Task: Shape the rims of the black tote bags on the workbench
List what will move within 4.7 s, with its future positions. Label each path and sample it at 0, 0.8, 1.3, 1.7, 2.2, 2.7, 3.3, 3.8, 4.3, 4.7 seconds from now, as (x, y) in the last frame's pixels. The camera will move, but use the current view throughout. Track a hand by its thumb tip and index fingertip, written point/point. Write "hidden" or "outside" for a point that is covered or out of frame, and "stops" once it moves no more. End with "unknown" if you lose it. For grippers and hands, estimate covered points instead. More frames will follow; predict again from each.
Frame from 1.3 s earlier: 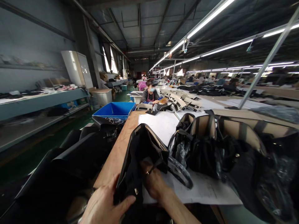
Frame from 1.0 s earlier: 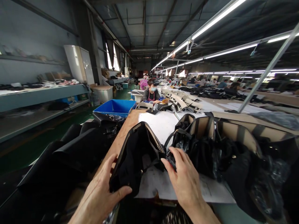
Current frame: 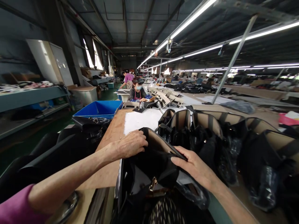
black tote bag: (147, 171) (150, 171) (149, 172) (151, 172) (150, 170) (150, 170) (149, 164) (152, 166) (151, 164) (150, 163)
left hand: (145, 150)/(142, 150) (153, 144)/(151, 146) (155, 140)/(154, 142) (155, 138)/(154, 141) (155, 137)/(154, 139) (156, 137)/(155, 139) (142, 135)/(151, 130) (147, 139)/(155, 140) (148, 137)/(146, 136) (148, 134)/(146, 133)
right hand: (172, 160)/(168, 157) (176, 163)/(169, 153) (171, 158)/(170, 151) (172, 152)/(170, 152) (172, 150)/(171, 153) (168, 145)/(170, 150) (165, 142)/(167, 148) stops

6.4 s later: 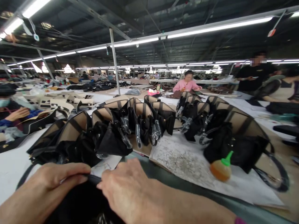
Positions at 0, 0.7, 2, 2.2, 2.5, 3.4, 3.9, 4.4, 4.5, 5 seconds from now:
black tote bag: (84, 204) (178, 164) (203, 163) (202, 163) (201, 158) (188, 151) (188, 145) stops
glue bottle with green nozzle: (221, 169) (236, 165) outside outside outside hidden hidden hidden hidden hidden
right hand: (102, 188)/(109, 192) (231, 176)/(235, 178) unknown

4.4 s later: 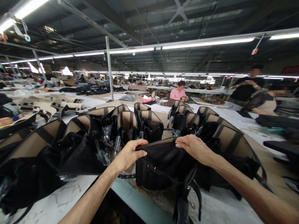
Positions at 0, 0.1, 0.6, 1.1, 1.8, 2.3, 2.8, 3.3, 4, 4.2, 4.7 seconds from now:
left hand: (147, 154)/(151, 147) (148, 153)/(152, 147) (150, 149)/(153, 147) (151, 150)/(153, 151) (151, 150)/(153, 152) (144, 153)/(146, 153) (160, 145)/(160, 148) (158, 145)/(157, 148) (161, 144)/(159, 148) (162, 144)/(159, 148) (165, 145)/(163, 147)
right hand: (178, 144)/(183, 151) (178, 144)/(183, 151) (176, 141)/(178, 144) (176, 140)/(172, 139) (175, 140)/(175, 142) (169, 141)/(171, 144) (175, 143)/(173, 140) (173, 149)/(175, 154) (174, 141)/(178, 146) (175, 140)/(177, 145) (173, 140)/(176, 141)

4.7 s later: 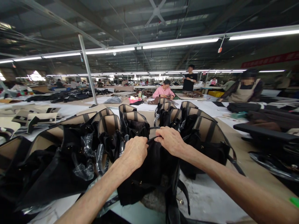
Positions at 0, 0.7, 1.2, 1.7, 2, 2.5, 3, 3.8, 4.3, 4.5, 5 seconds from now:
black tote bag: (152, 174) (151, 171) (149, 177) (154, 178) (157, 180) (158, 178) (153, 177) (148, 176) (148, 177) (148, 177) (143, 176)
left hand: (148, 145)/(146, 147) (151, 146)/(155, 147) (147, 149)/(152, 147) (158, 145)/(161, 138) (166, 146)/(166, 145) (164, 142)/(164, 147) (163, 146)/(162, 139) (156, 146)/(156, 147) (154, 144)/(155, 148) (154, 144)/(156, 148) (144, 146)/(155, 145)
right hand: (156, 139)/(159, 139) (178, 146)/(171, 143) (175, 147)/(168, 146) (171, 146)/(166, 143) (172, 146)/(166, 142) (172, 144)/(166, 143) (170, 141)/(167, 143) (166, 143)/(161, 142) (164, 140)/(161, 142) (165, 140)/(161, 142) (163, 142)/(162, 145)

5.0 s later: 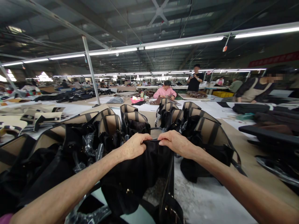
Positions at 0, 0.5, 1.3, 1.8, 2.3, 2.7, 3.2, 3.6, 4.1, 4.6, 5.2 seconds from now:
black tote bag: (140, 177) (142, 179) (145, 183) (174, 188) (175, 190) (176, 183) (178, 186) (177, 186) (173, 191) stops
left hand: (143, 147)/(154, 146) (159, 146)/(161, 145) (151, 154)/(155, 153) (151, 157)/(156, 156) (145, 159)/(149, 159) (151, 156)/(153, 157) (155, 155)/(155, 159) (155, 152)/(149, 158) (154, 152)/(148, 159) (155, 147)/(151, 153) (154, 146)/(149, 153)
right hand: (162, 143)/(161, 147) (162, 147)/(159, 147) (168, 159)/(169, 147) (172, 149)/(172, 144) (172, 150)/(177, 147) (173, 148)/(177, 145) (169, 148)/(167, 143) (166, 146)/(170, 148) (159, 147)/(163, 148) (158, 145)/(161, 148) (170, 144)/(174, 147)

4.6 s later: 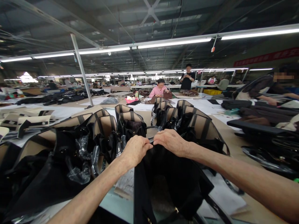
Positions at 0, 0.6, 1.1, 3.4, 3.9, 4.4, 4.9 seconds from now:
black tote bag: (171, 185) (170, 184) (175, 187) (164, 193) (173, 185) (167, 186) (161, 173)
left hand: (152, 145)/(149, 151) (152, 144)/(147, 151) (150, 145)/(146, 154) (136, 161)/(138, 142) (143, 154)/(145, 146) (131, 156)/(142, 156) (136, 152)/(144, 139)
right hand: (155, 143)/(158, 146) (167, 141)/(170, 143) (184, 155)/(185, 151) (198, 185)/(194, 187) (205, 201)/(202, 180) (201, 169)/(203, 171) (190, 162)/(195, 162)

